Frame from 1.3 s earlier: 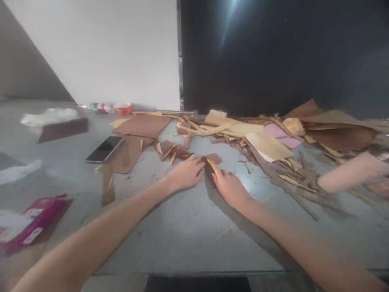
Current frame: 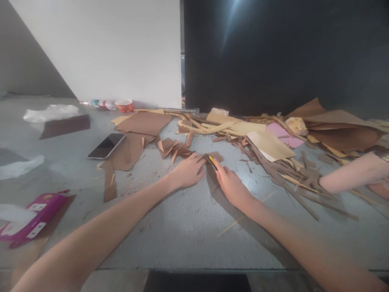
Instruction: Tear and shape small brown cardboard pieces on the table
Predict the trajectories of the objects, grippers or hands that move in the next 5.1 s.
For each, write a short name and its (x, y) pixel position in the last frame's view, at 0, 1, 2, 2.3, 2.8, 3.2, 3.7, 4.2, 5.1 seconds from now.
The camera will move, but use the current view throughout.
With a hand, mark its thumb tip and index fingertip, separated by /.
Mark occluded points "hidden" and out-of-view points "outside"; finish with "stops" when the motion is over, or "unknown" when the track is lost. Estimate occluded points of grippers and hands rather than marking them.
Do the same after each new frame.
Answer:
yellow utility knife: (212, 161) (211, 160) (214, 164) (216, 165) (219, 169) (224, 172) (236, 153) (240, 155) (240, 155)
small brown cardboard piece: (213, 157) (214, 157) (214, 157) (214, 157) (213, 157) (213, 156) (218, 170) (217, 173) (214, 171)
left hand: (203, 169)/(208, 163) (200, 167)/(206, 165) (199, 168)/(207, 166) (199, 168)/(206, 167) (198, 169)/(206, 164) (197, 170)/(205, 164) (200, 175)/(208, 175) (205, 175)/(212, 176) (214, 174)/(211, 179)
right hand: (217, 173)/(213, 159) (215, 170)/(211, 159) (215, 168)/(210, 158) (217, 170)/(212, 160) (222, 175)/(215, 163) (228, 178)/(218, 168) (237, 157)/(234, 151) (215, 182)/(216, 171) (215, 172)/(215, 175)

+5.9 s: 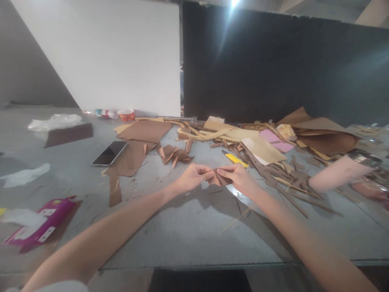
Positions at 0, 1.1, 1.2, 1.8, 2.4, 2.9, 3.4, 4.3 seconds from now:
small brown cardboard piece: (218, 178) (218, 187) (218, 187) (221, 185) (222, 184) (222, 184) (211, 175) (206, 161)
left hand: (216, 173)/(213, 181) (218, 183)/(215, 189) (219, 183)/(216, 190) (220, 179)/(220, 185) (222, 178)/(221, 187) (222, 176)/(221, 188) (213, 174)/(211, 181) (201, 161)/(200, 166)
right hand: (216, 172)/(212, 171) (216, 183)/(220, 186) (217, 182)/(220, 186) (218, 177)/(221, 182) (220, 176)/(223, 183) (219, 175)/(223, 183) (214, 172)/(216, 176) (220, 169)/(218, 160)

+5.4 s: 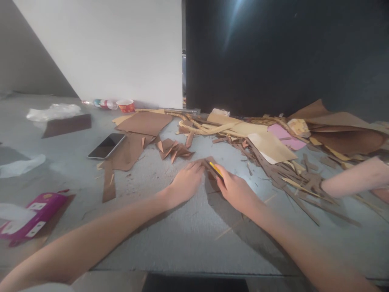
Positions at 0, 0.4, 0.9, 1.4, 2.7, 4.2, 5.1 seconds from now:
yellow utility knife: (215, 168) (214, 172) (214, 174) (221, 179) (227, 168) (225, 173) (225, 171)
small brown cardboard piece: (207, 163) (209, 162) (209, 162) (209, 162) (213, 191) stops
left hand: (198, 176)/(206, 172) (198, 173)/(207, 168) (199, 173)/(206, 171) (198, 173)/(207, 171) (204, 184)/(212, 178) (206, 191)/(213, 176) (206, 191)/(213, 178)
right hand: (219, 179)/(215, 167) (217, 182)/(213, 170) (218, 183)/(212, 168) (224, 185)/(215, 172) (227, 166)/(228, 169) (225, 173)/(223, 174) (231, 160)/(237, 171)

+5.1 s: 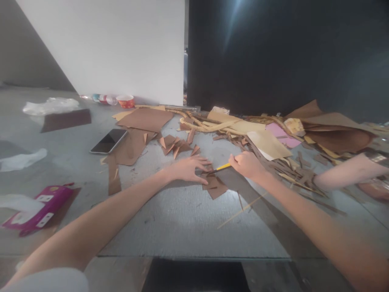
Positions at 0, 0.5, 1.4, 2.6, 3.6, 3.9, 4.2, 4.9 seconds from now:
yellow utility knife: (225, 166) (225, 166) (229, 167) (224, 152) (228, 153) stops
small brown cardboard piece: (215, 186) (214, 186) (215, 186) (214, 180) (219, 167) (221, 165) (214, 166) (210, 164)
folded brown cardboard triangle: (207, 173) (207, 172) (206, 171) (201, 158) (201, 159) (200, 157) (192, 149) (192, 149)
left hand: (207, 186)/(213, 173) (206, 186)/(213, 174) (208, 185)/(213, 174) (209, 181)/(208, 157) (199, 160)/(203, 160) (195, 159)/(200, 158) (210, 162)/(208, 165) (207, 165)/(203, 167)
right hand: (230, 156)/(236, 167) (232, 156)/(238, 165) (237, 157)/(244, 165) (225, 160)/(228, 162) (221, 167)/(219, 162) (222, 165)/(220, 160) (216, 164)/(216, 159) (216, 165)/(216, 161)

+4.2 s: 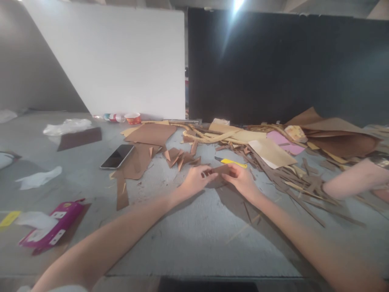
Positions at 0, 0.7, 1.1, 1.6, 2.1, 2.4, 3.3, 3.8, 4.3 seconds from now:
small brown cardboard piece: (219, 176) (215, 175) (215, 175) (209, 171) (208, 170) (209, 169) (221, 171) (215, 169) (207, 162)
brown cardboard offcut: hidden hidden hidden (250, 158) (283, 172) hidden hidden hidden hidden
folded brown cardboard triangle: (196, 161) (196, 161) (196, 161) (196, 161) hidden hidden (183, 160) (177, 164) (177, 164)
left hand: (215, 173)/(213, 176) (212, 176)/(209, 178) (212, 171)/(208, 177) (208, 170)/(205, 166) (205, 168)/(202, 163) (206, 169)/(203, 164) (193, 171)/(197, 165) (212, 161)/(213, 166) (204, 155)/(206, 159)
right hand: (221, 175)/(220, 170) (221, 175)/(221, 171) (223, 173)/(223, 170) (253, 161)/(254, 158) (287, 164)/(291, 166) (256, 158)/(255, 157) (228, 171)/(224, 171) (223, 164)/(218, 166) (210, 167)/(207, 165)

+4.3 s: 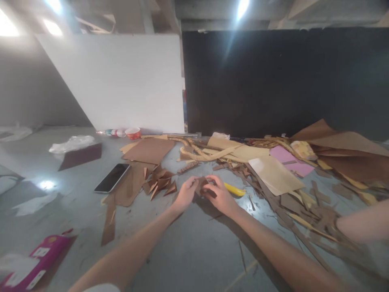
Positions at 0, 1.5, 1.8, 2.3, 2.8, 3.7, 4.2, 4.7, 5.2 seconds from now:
left hand: (200, 179)/(202, 181) (200, 179)/(200, 185) (201, 180)/(198, 185) (208, 188)/(207, 190) (208, 187)/(208, 190) (206, 187)/(203, 197) (206, 188)/(202, 198) (202, 191)/(202, 189) (201, 199)/(210, 191)
right hand: (205, 192)/(202, 190) (212, 185)/(212, 182) (208, 190)/(206, 189) (209, 185)/(211, 181) (210, 185)/(211, 186) (210, 183)/(212, 186) (210, 184)/(213, 193) (210, 188)/(214, 192) (211, 188)/(210, 185)

